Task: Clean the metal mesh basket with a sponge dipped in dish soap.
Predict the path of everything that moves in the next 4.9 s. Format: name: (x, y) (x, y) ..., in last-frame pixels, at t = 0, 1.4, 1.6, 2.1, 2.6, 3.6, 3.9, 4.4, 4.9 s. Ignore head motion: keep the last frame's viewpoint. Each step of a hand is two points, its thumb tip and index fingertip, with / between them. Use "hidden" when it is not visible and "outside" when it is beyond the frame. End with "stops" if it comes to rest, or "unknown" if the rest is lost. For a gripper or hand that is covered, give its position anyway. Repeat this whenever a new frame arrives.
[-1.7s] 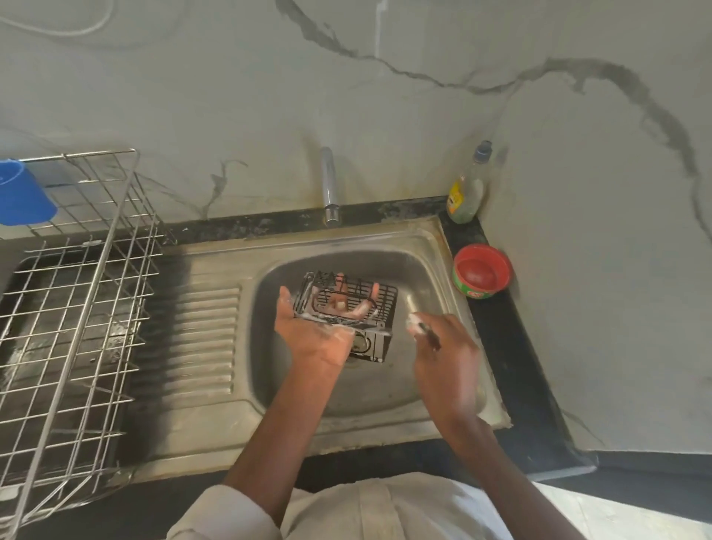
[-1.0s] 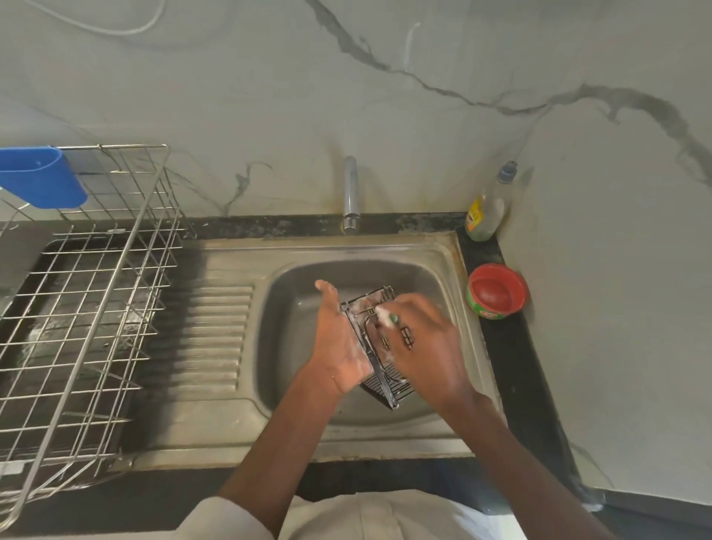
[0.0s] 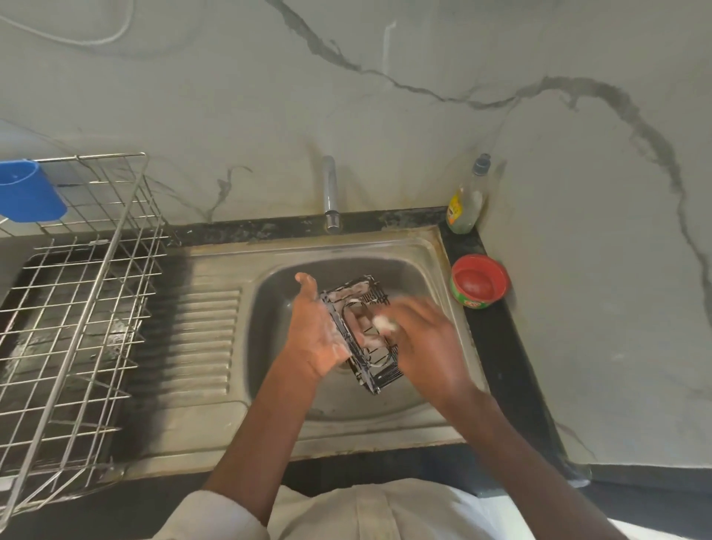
black wire mesh basket: (366, 332) (367, 331) (361, 327) (357, 328) (341, 318) (333, 304) (337, 317) (345, 321) (339, 301)
small soapy green sponge: (384, 325) (367, 286) (375, 332) (382, 310) (362, 321) (343, 328) (359, 334) (384, 311) (336, 339)
left hand: (301, 275)/(365, 297) (329, 282)/(386, 300) (326, 281)/(378, 297) (313, 283)/(371, 298) (303, 276)/(350, 276) (300, 279)/(345, 281) (297, 281)/(337, 280) (297, 286)/(346, 283) (299, 278)/(356, 286)
right hand: (404, 333)/(383, 327) (390, 306)/(366, 288) (403, 336)/(378, 322) (398, 323)/(377, 308) (386, 326)/(366, 315) (350, 331)/(338, 330) (385, 334)/(366, 321) (380, 312)/(370, 302) (342, 335)/(333, 330)

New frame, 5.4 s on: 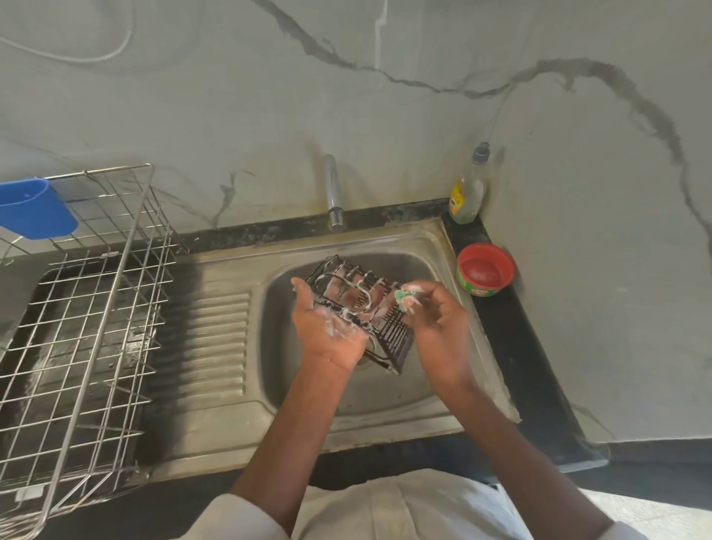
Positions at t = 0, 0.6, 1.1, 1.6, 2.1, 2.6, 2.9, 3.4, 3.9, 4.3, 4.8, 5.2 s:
black wire mesh basket: (362, 310) (356, 291) (366, 299) (371, 305) (360, 307) (362, 308) (368, 312) (364, 343) (356, 332) (352, 322) (361, 333) (363, 333)
small soapy green sponge: (405, 297) (375, 304) (371, 317) (345, 316) (377, 314) (402, 304) (453, 296) (338, 297) (363, 323) (369, 332) (357, 269) (380, 288)
left hand: (312, 273)/(353, 277) (353, 284)/(366, 275) (310, 289)/(345, 285) (306, 295)/(348, 286) (298, 283)/(317, 276) (297, 296)/(317, 281) (300, 294)/(323, 282) (294, 270)/(365, 285) (309, 268)/(363, 275) (303, 265)/(347, 261) (299, 270)/(357, 272) (286, 282)/(342, 271)
right hand: (408, 299)/(405, 286) (394, 306)/(384, 292) (377, 318)/(367, 309) (365, 320)/(347, 312) (395, 322)/(376, 311) (427, 320)/(410, 298) (457, 304)/(454, 287) (359, 294)/(348, 280) (370, 325)/(361, 313) (378, 325)/(371, 320) (366, 277)/(353, 270) (373, 302)/(363, 296)

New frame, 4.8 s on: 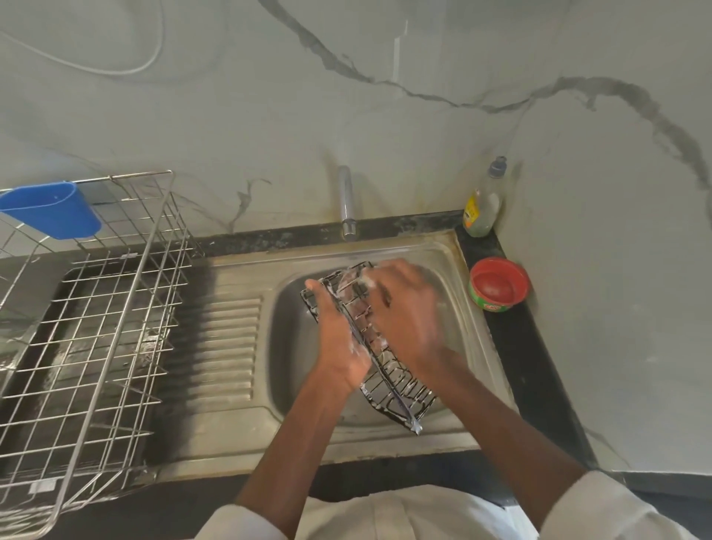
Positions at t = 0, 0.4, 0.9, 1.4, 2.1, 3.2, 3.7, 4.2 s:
black wire mesh basket: (369, 346) (372, 347) (368, 347) (368, 352) (372, 334) (351, 322) (354, 319) (354, 328)
small soapy green sponge: (368, 283) (390, 302) (392, 325) (395, 338) (412, 316) (369, 335) (374, 325) (391, 319)
left hand: (310, 281)/(368, 284) (297, 292)/(353, 283) (301, 285)/(350, 288) (303, 285)/(349, 293) (301, 272)/(353, 280) (318, 288)/(365, 281) (326, 288)/(374, 281) (320, 293)/(364, 284)
right hand: (377, 290)/(364, 283) (383, 315)/(373, 309) (400, 326)/(390, 321) (405, 344)/(386, 328) (419, 329)/(409, 309) (399, 337)/(376, 324) (393, 332)/(372, 311) (388, 330)/(373, 319)

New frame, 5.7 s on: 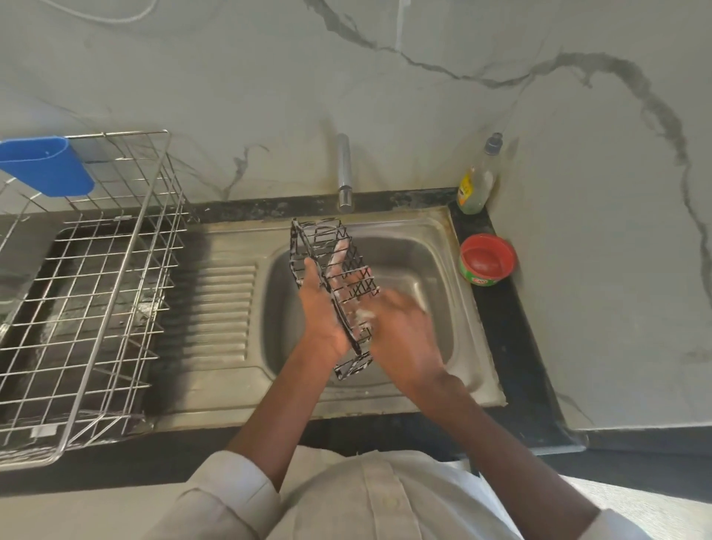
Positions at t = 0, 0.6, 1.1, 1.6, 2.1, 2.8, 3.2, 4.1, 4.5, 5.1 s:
black wire mesh basket: (338, 294) (318, 286) (326, 285) (351, 282) (339, 288) (365, 296) (362, 261) (372, 271) (371, 267) (382, 274)
small soapy green sponge: (364, 315) (335, 327) (331, 304) (402, 263) (389, 266) (401, 255) (367, 267) (387, 278) (413, 271) (381, 290)
left hand: (309, 261)/(349, 251) (287, 258)/(336, 255) (295, 269)/(331, 265) (309, 266)/(339, 250) (325, 289)/(323, 270) (308, 237)/(311, 247) (331, 249)/(335, 250) (324, 261)/(329, 263) (323, 259)/(328, 259) (324, 264)/(335, 269)
right hand: (382, 325)/(358, 309) (363, 324)/(333, 318) (355, 306)/(341, 301) (396, 274)/(396, 269) (397, 271)/(388, 271) (409, 256)/(399, 252) (375, 271)/(363, 261) (388, 284)/(375, 279) (418, 290)/(405, 273) (390, 308)/(376, 295)

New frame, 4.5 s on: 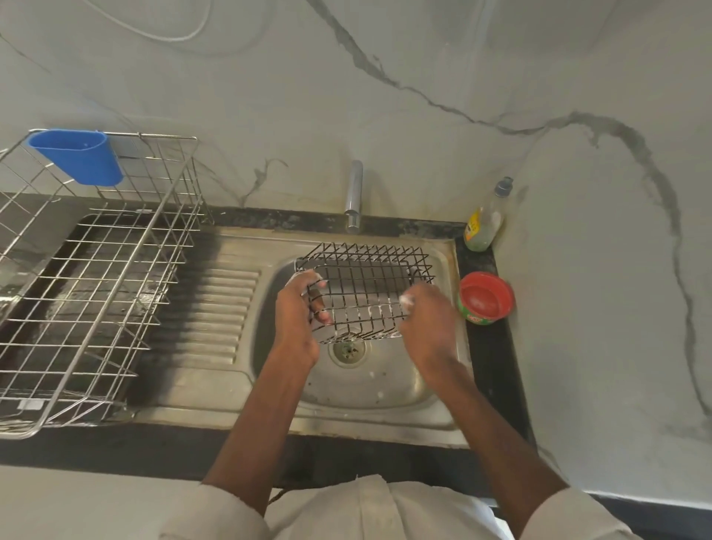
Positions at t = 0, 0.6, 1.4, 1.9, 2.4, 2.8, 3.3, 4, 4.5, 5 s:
black wire mesh basket: (365, 292) (375, 299) (384, 304) (389, 313) (391, 316) (398, 320) (394, 310) (400, 312) (399, 320) (387, 310)
small soapy green sponge: (406, 301) (372, 315) (401, 303) (391, 293) (378, 299) (379, 303) (414, 293) (379, 284) (380, 294) (409, 302)
left hand: (319, 277)/(324, 278) (320, 282)/(330, 289) (323, 271)/(343, 285) (325, 274)/(353, 289) (328, 275)/(352, 291) (335, 277)/(357, 293) (332, 275)/(352, 292) (335, 276)/(359, 288) (333, 281)/(357, 294) (317, 276)/(345, 286)
right hand: (409, 321)/(398, 302) (379, 335)/(367, 320) (402, 314)/(392, 296) (401, 296)/(390, 291) (368, 310)/(371, 288) (381, 304)/(374, 297) (412, 296)/(406, 287) (383, 288)/(373, 282) (382, 298)/(373, 288) (404, 307)/(393, 298)

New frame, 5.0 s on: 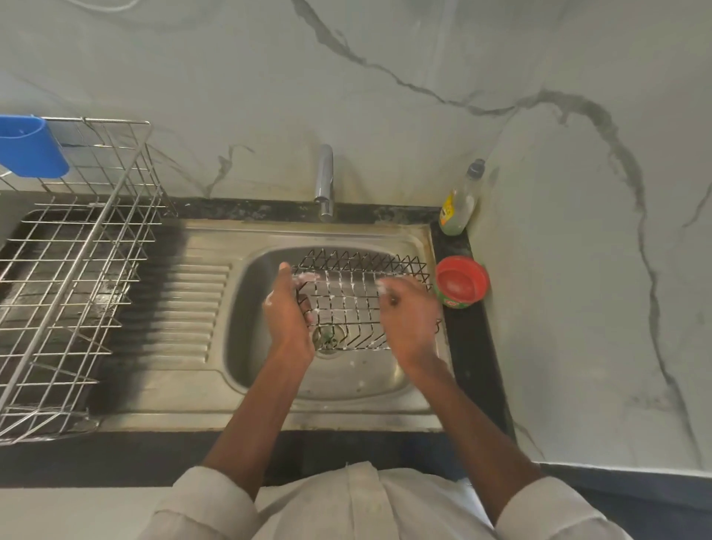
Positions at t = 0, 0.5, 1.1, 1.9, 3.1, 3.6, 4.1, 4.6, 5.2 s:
small soapy green sponge: (385, 289) (377, 293) (364, 304) (437, 279) (373, 309) (401, 273) (396, 267) (421, 276) (336, 273)
left hand: (288, 267)/(319, 276) (292, 263)/(312, 272) (288, 271)/(304, 279) (292, 267)/(292, 281) (290, 279)/(294, 295) (288, 266)/(300, 275) (295, 261)/(304, 253) (296, 278)/(295, 261) (295, 274)/(307, 268)
right hand: (380, 295)/(368, 287) (379, 299)/(369, 288) (373, 310)/(361, 300) (440, 283)/(427, 282) (399, 327)/(378, 309) (405, 284)/(391, 265) (405, 274)/(396, 262) (424, 297)/(414, 269) (369, 291)/(344, 270)

